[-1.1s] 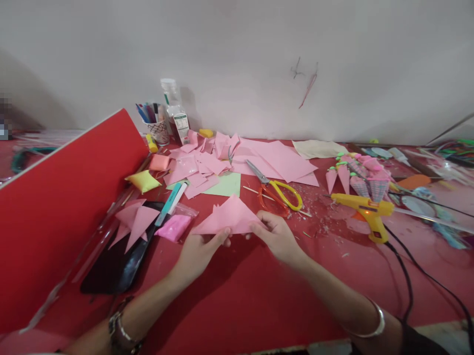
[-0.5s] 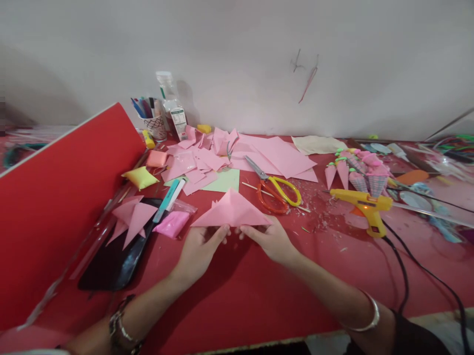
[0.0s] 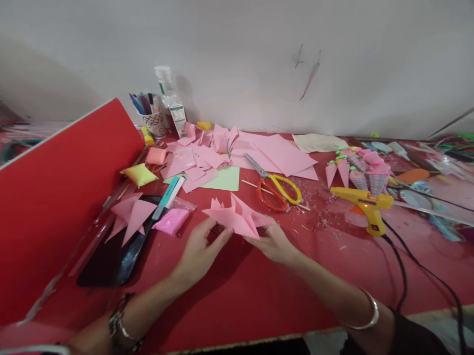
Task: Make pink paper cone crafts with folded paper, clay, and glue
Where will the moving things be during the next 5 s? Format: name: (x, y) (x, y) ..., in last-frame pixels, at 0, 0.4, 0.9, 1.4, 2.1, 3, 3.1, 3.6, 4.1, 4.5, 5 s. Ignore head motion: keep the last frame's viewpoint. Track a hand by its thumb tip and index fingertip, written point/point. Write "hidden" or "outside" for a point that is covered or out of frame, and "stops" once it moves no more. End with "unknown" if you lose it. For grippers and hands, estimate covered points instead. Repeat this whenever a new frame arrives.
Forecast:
pink paper sheet being folded: (237, 217) (241, 228) (242, 223) (240, 223) (236, 221) (231, 231) (231, 231) (234, 227) (238, 230) (234, 229) (230, 229)
left hand: (230, 228)/(229, 232) (233, 229)/(233, 233) (233, 230)/(230, 235) (237, 233)/(231, 222) (228, 226)/(222, 230) (232, 229)/(222, 250) (232, 230)/(223, 254) (236, 235)/(223, 260) (236, 235)/(227, 266) (227, 224)/(216, 258) (220, 224)/(214, 251)
right hand: (237, 233)/(239, 235) (233, 241)/(234, 238) (236, 233)/(238, 232) (234, 232)/(238, 236) (242, 227)/(245, 218) (234, 235)/(235, 235) (232, 237)/(238, 245) (237, 228)/(240, 244) (237, 227)/(240, 248) (234, 267)/(231, 212) (237, 248)/(228, 229)

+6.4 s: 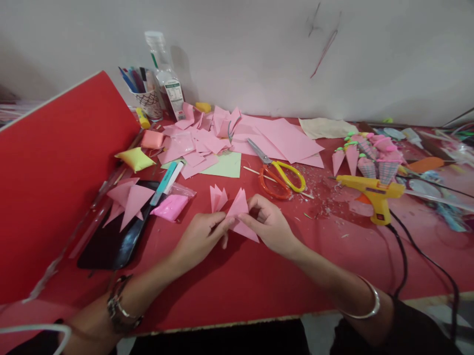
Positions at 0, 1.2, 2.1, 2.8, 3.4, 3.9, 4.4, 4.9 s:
pink paper sheet being folded: (240, 215) (236, 215) (238, 210) (241, 217) (238, 211) (243, 212) (243, 212) (226, 241)
left hand: (234, 219)/(225, 244) (231, 213)/(218, 239) (238, 226)/(244, 246) (242, 233)/(235, 257) (237, 224)/(235, 245) (236, 227)/(230, 252) (236, 228)/(228, 257) (241, 237)/(223, 261)
right hand: (238, 215)/(249, 218) (249, 207)/(237, 208) (240, 216)/(250, 220) (235, 222)/(243, 231) (237, 218)/(241, 240) (237, 222)/(243, 248) (244, 219)/(245, 250) (224, 252)/(236, 265)

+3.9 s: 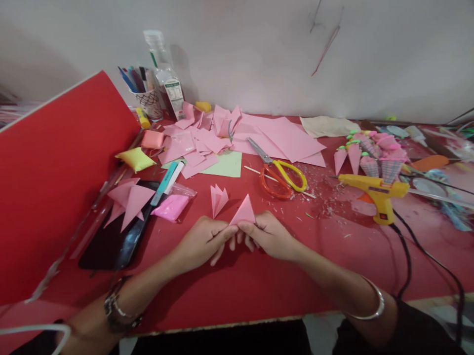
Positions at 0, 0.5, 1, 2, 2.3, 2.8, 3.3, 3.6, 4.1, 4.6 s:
pink paper sheet being folded: (244, 212) (244, 212) (227, 241) (233, 242) (232, 241) (231, 244) (233, 244) (230, 228) (232, 234) (232, 220)
thin wooden stick: (279, 182) (279, 182) (279, 182) (279, 184) (282, 192) (284, 194) (317, 196) (313, 223) (262, 228) (250, 221)
left hand: (237, 227)/(231, 252) (237, 228)/(229, 258) (242, 237)/(224, 261) (237, 227)/(213, 244) (237, 226)/(212, 242) (238, 229)/(212, 246) (231, 224)/(217, 247) (230, 218)/(225, 245) (238, 227)/(232, 254) (238, 227)/(227, 240)
right hand: (238, 222)/(245, 249) (245, 220)/(246, 250) (225, 252)/(238, 266) (307, 197)/(305, 200) (304, 195)/(304, 202) (303, 209)/(300, 210) (364, 219)/(349, 227) (391, 233)/(357, 227) (287, 219)/(273, 221) (252, 218)/(247, 214)

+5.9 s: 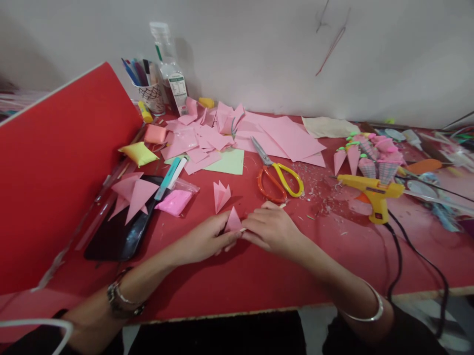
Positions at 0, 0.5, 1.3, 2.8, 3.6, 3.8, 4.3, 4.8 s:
pink paper sheet being folded: (233, 221) (235, 229) (241, 222) (241, 236) (244, 233) (244, 234) (244, 240) (245, 237)
thin wooden stick: (252, 225) (248, 231) (245, 228) (246, 236) stops
left hand: (243, 231)/(232, 242) (234, 244)/(232, 240) (235, 235)/(224, 233) (234, 238)/(226, 251) (236, 244)/(230, 250) (233, 242)/(226, 252) (237, 242)/(223, 256) (238, 245)/(227, 259)
right hand: (238, 232)/(248, 233) (237, 237)/(248, 240) (241, 232)/(234, 230) (235, 241)/(236, 239) (241, 236)/(230, 240) (239, 243)/(231, 242) (236, 243)/(240, 244) (237, 244)/(236, 247)

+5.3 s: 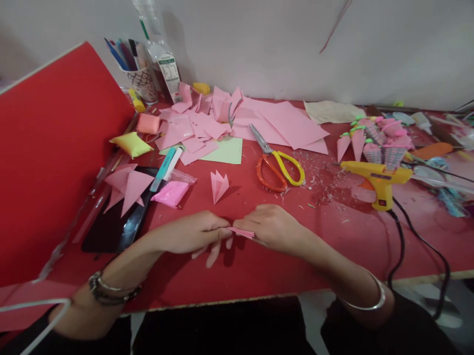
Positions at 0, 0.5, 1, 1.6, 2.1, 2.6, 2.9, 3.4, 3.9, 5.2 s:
pink paper sheet being folded: (242, 233) (248, 218) (241, 231) (242, 229) (241, 228) (232, 231) (234, 232) (233, 239) (231, 225) (246, 163)
thin wooden stick: (244, 231) (243, 225) (243, 228) (244, 228) (242, 229) (251, 226) (249, 227) (243, 232) (240, 219) (241, 161)
left hand: (237, 231)/(228, 256) (230, 221)/(223, 228) (233, 228)/(214, 247) (231, 229)/(212, 247) (221, 230)/(215, 241) (234, 232)/(209, 254) (235, 230)/(214, 256) (236, 236)/(214, 269) (232, 220)/(221, 258) (212, 200)/(210, 205)
right hand: (239, 230)/(239, 236) (242, 226)/(244, 242) (239, 230)/(237, 231) (236, 232)/(238, 235) (236, 233)/(241, 244) (238, 225)/(245, 228) (243, 221)/(248, 225) (241, 228)/(243, 223) (237, 218)/(241, 213) (247, 174)/(246, 137)

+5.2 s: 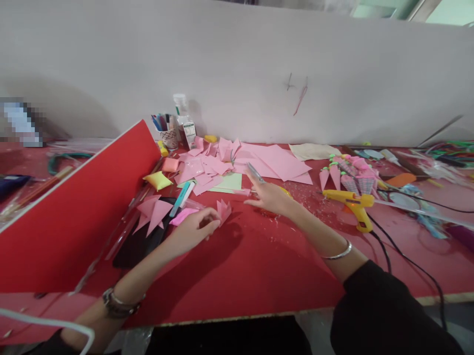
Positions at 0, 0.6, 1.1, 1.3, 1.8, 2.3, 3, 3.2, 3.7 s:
small folded pink paper triangle: (223, 211) (225, 209) (233, 210) (233, 210) (238, 214) (233, 220) (237, 226) stops
thin wooden stick: (241, 191) (243, 186) (245, 191) (240, 210) (240, 218) (252, 222) (251, 230) stops
left hand: (219, 221)/(217, 225) (229, 220)/(221, 202) (225, 220)/(226, 214) (227, 217)/(226, 222) (236, 225)/(235, 216) (232, 218)/(234, 232) (234, 235)/(231, 237) (236, 235)/(230, 241) (243, 234)/(239, 241)
right hand: (246, 201)/(244, 173) (253, 186)/(258, 190) (253, 193)/(256, 202) (252, 211)/(251, 216) (251, 218)/(246, 217) (250, 222)/(247, 221) (245, 230)/(247, 234) (245, 230)/(246, 236) (238, 237)/(247, 238)

